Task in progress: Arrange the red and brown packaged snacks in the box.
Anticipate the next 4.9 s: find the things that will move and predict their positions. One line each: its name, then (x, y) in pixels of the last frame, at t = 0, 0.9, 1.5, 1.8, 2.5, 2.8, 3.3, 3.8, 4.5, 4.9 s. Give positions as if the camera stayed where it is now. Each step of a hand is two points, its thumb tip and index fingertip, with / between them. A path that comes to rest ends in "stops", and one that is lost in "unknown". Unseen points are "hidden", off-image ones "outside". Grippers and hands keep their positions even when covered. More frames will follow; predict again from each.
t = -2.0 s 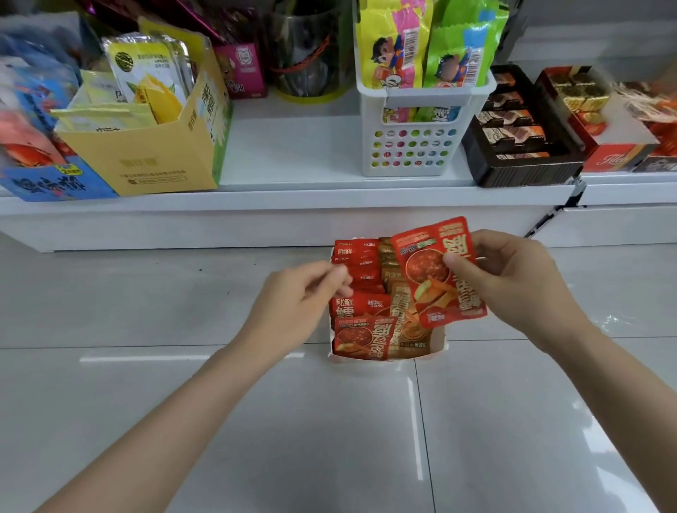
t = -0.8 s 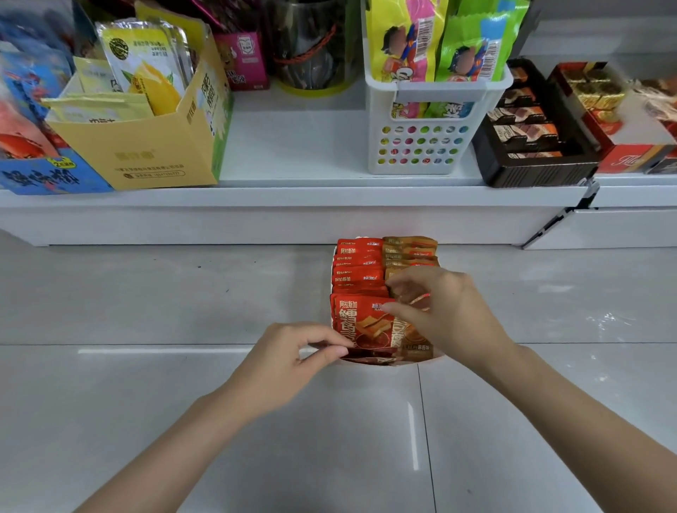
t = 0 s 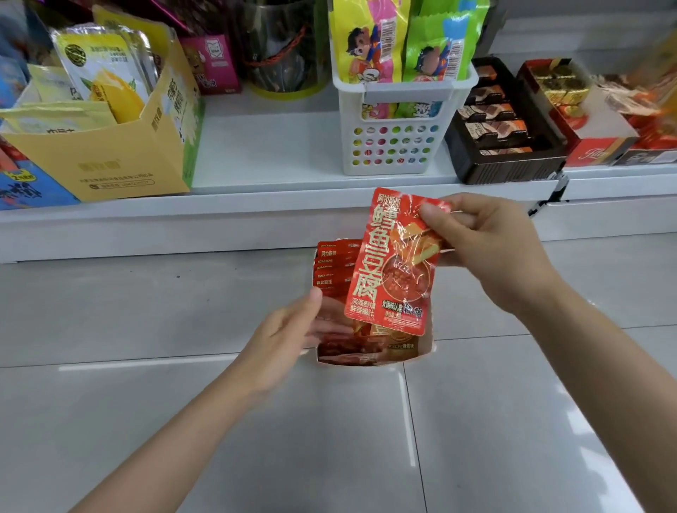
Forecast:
red fish tofu snack packet: (396, 261) (407, 262) (409, 261) (390, 265) (555, 132) hidden hidden hidden hidden hidden
left hand: (325, 284)/(353, 314) (376, 317)/(378, 281) (376, 316)/(382, 282) (366, 284)/(371, 283) (464, 203)/(461, 197) unknown
right hand: (421, 206)/(418, 213) (426, 196)/(417, 205) (431, 200)/(420, 208) (406, 239)/(397, 222) (512, 196)/(499, 196) unknown

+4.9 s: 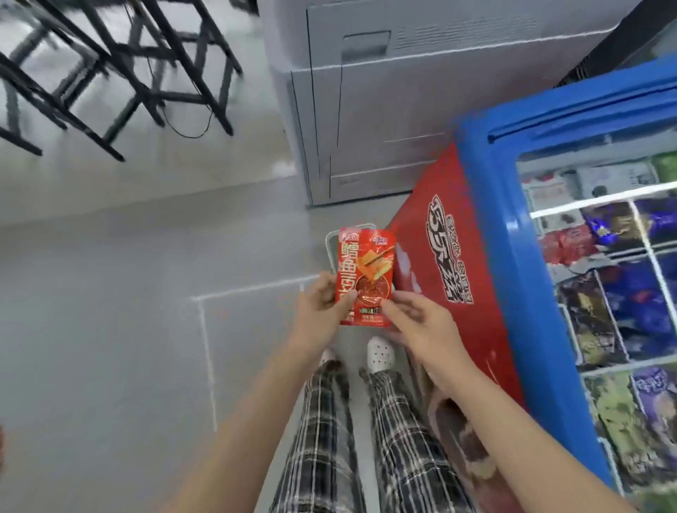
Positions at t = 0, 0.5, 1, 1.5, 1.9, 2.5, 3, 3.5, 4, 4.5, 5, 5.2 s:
red fish tofu snack packet: (365, 277) (357, 274) (353, 266) hidden hidden hidden hidden hidden hidden hidden hidden hidden
left hand: (353, 294)/(350, 286) (320, 285)/(320, 278) (328, 291)/(331, 282) outside/(130, 508) outside outside outside outside outside outside outside outside
right hand: (381, 303)/(383, 294) (372, 280)/(374, 283) (373, 299)/(371, 299) (145, 457)/(133, 469) outside outside outside outside outside outside outside outside

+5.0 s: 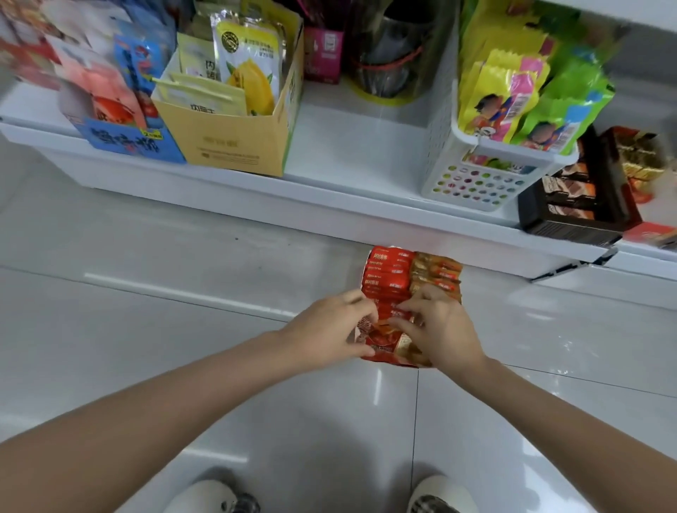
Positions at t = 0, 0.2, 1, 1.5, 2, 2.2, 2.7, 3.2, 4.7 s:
red fish tofu snack packet: hidden hidden (382, 318) (384, 320) (445, 296) (446, 279) (453, 271) (447, 268) (461, 280)
left hand: (374, 351)/(377, 323) (376, 350)/(381, 320) (380, 363)/(370, 352) (377, 347)/(373, 350) (389, 309)/(390, 310) (407, 282)/(414, 283) (405, 301)/(424, 280) (417, 339)/(422, 281) (405, 318)/(425, 274)
right hand: (388, 318)/(395, 305) (391, 321)/(399, 310) (400, 318)/(400, 326) (401, 312)/(401, 331) (484, 261)/(470, 267) (489, 243)/(474, 252) (506, 221)/(488, 226) (507, 214)/(491, 218) (514, 248)/(486, 254)

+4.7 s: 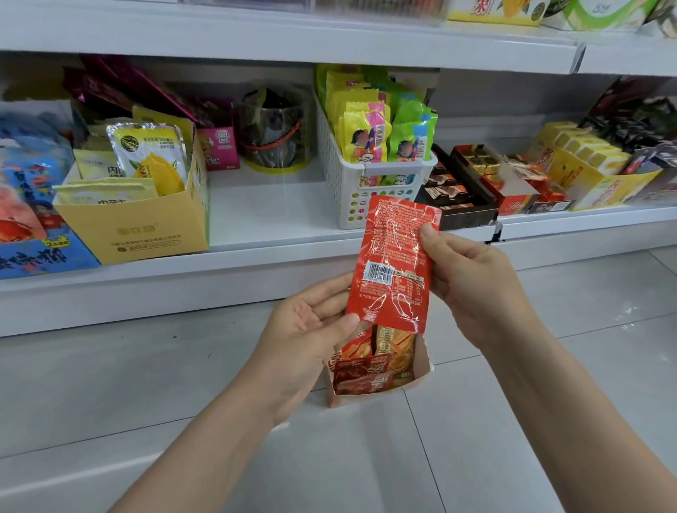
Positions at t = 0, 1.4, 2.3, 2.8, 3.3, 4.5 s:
red fish tofu snack packet: (395, 264) (354, 273) (364, 374) hidden hidden hidden
red fish tofu snack packet: hidden (346, 346) (344, 341) (364, 338) (391, 316) (384, 279)
left hand: (363, 317)/(365, 274) (324, 262)/(326, 263) (361, 362)/(350, 386) (362, 376)/(364, 387) (339, 316)/(367, 341) (406, 328)/(424, 324)
right hand: (422, 225)/(405, 240) (395, 277)/(397, 277) (359, 331)/(355, 320) (380, 314)/(380, 316) (407, 266)/(411, 272) (407, 229)/(392, 236)

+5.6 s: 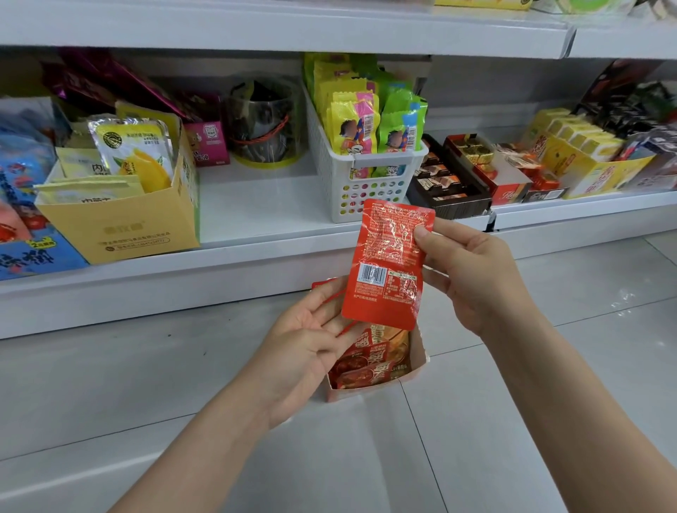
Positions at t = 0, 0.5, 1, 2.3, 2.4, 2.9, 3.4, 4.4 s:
red fish tofu snack packet: (388, 264) (388, 272) (379, 272) (362, 336) (361, 348) (353, 335) (357, 367) (357, 367)
red fish tofu snack packet: hidden hidden hidden hidden hidden hidden (340, 338) (382, 298)
left hand: (347, 350)/(356, 282) (388, 304)/(404, 303) (367, 311)/(356, 286) (354, 333)/(365, 322) (349, 333)/(361, 326) (327, 319)/(339, 324) (341, 350)/(346, 358) (350, 296)/(365, 300)
right hand: (416, 225)/(411, 220) (404, 239)/(386, 230) (416, 234)/(411, 226) (379, 345)/(377, 356) (376, 343)/(378, 347) (382, 339)/(381, 351) (353, 327)/(351, 317) (401, 254)/(403, 254)

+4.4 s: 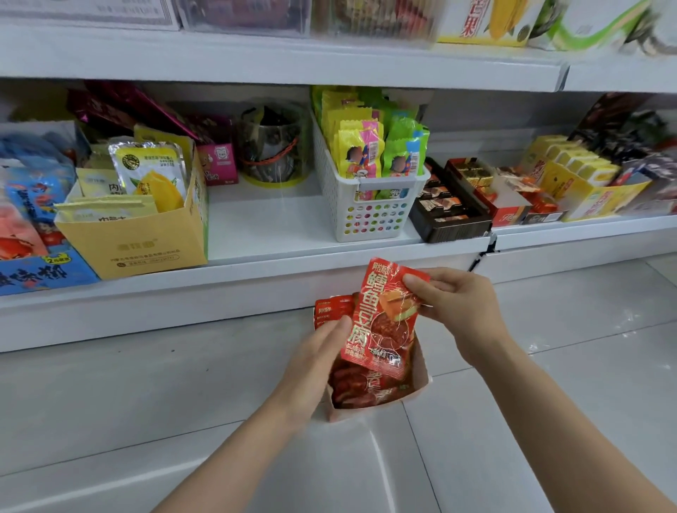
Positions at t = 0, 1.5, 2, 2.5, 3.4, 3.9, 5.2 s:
red fish tofu snack packet: (360, 387) (360, 387) (360, 387) (360, 387) (347, 358) (344, 361) hidden
red fish tofu snack packet: (385, 317) (380, 308) (350, 323) (416, 300) (418, 312) (408, 308) (347, 359)
left hand: (354, 315)/(368, 319) (363, 339)/(360, 327) (328, 303)/(324, 276) (309, 301)/(317, 290) (357, 407)/(351, 395) (359, 378)/(356, 388) (338, 350)/(337, 344)
right hand: (404, 274)/(406, 274) (400, 278)/(390, 286) (387, 336)/(367, 342) (421, 284)/(427, 279) (428, 297)/(430, 292) (419, 293)/(420, 289) (356, 349)/(371, 380)

